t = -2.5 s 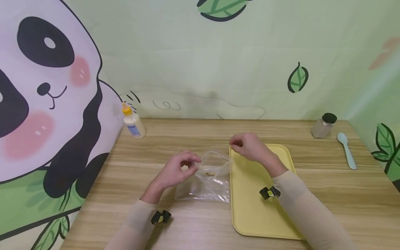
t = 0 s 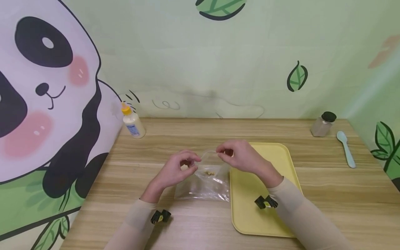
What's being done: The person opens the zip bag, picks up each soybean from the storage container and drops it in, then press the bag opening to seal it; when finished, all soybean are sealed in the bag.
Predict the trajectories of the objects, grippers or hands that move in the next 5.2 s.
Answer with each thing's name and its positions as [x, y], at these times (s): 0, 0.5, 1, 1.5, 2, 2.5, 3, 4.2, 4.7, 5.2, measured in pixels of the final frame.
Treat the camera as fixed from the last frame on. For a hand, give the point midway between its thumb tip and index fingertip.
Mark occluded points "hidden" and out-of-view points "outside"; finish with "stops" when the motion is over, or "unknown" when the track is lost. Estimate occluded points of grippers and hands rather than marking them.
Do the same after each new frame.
right hand: [214, 152] [218, 147] [223, 143] [228, 141] [230, 142] [231, 146] [231, 147] [232, 148] [231, 146] [228, 144]

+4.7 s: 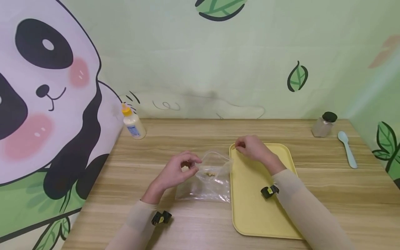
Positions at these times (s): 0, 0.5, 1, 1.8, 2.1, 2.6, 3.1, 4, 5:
soybean: [236, 147] [233, 144] [229, 144] [216, 153] [212, 157] hidden hidden hidden hidden
right hand: [231, 146] [228, 144] [224, 145] [214, 154] [211, 157] [212, 157] [215, 152] [226, 142] [233, 143]

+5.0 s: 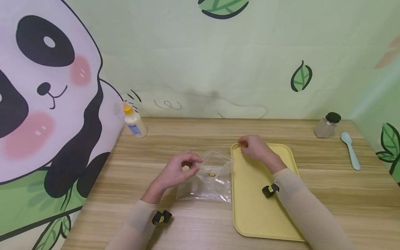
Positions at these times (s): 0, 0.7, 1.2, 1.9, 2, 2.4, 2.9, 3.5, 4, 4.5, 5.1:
soybean: hidden hidden hidden [240, 149] [240, 148] [240, 148] [238, 146] [233, 145] [224, 151] [218, 157] hidden
right hand: [235, 143] [235, 146] [236, 148] [236, 148] [236, 148] [235, 147] [234, 146] [228, 146] [221, 152] [216, 157] [214, 159]

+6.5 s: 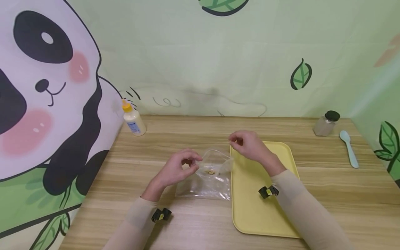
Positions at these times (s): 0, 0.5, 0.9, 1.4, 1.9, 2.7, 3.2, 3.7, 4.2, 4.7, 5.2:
right hand: [226, 141] [229, 141] [231, 142] [234, 143] [233, 144] [231, 147] [232, 146] [233, 147] [233, 146] stops

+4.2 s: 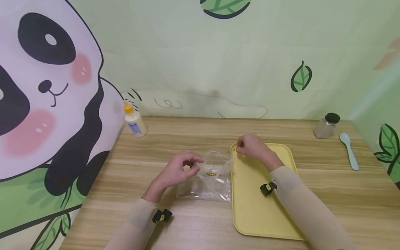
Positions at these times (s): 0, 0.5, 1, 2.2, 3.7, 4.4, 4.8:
soybean: [237, 149] [238, 148] [236, 146] [223, 152] [214, 159] hidden hidden
right hand: [233, 147] [234, 146] [234, 145] [220, 153] [213, 158] [218, 150] [223, 144]

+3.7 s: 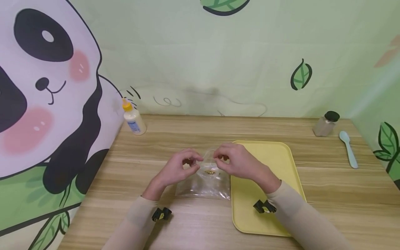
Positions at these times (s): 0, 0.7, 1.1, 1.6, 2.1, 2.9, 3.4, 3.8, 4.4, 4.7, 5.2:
right hand: [212, 157] [218, 148] [222, 143] [226, 141] [229, 141] [231, 144] stops

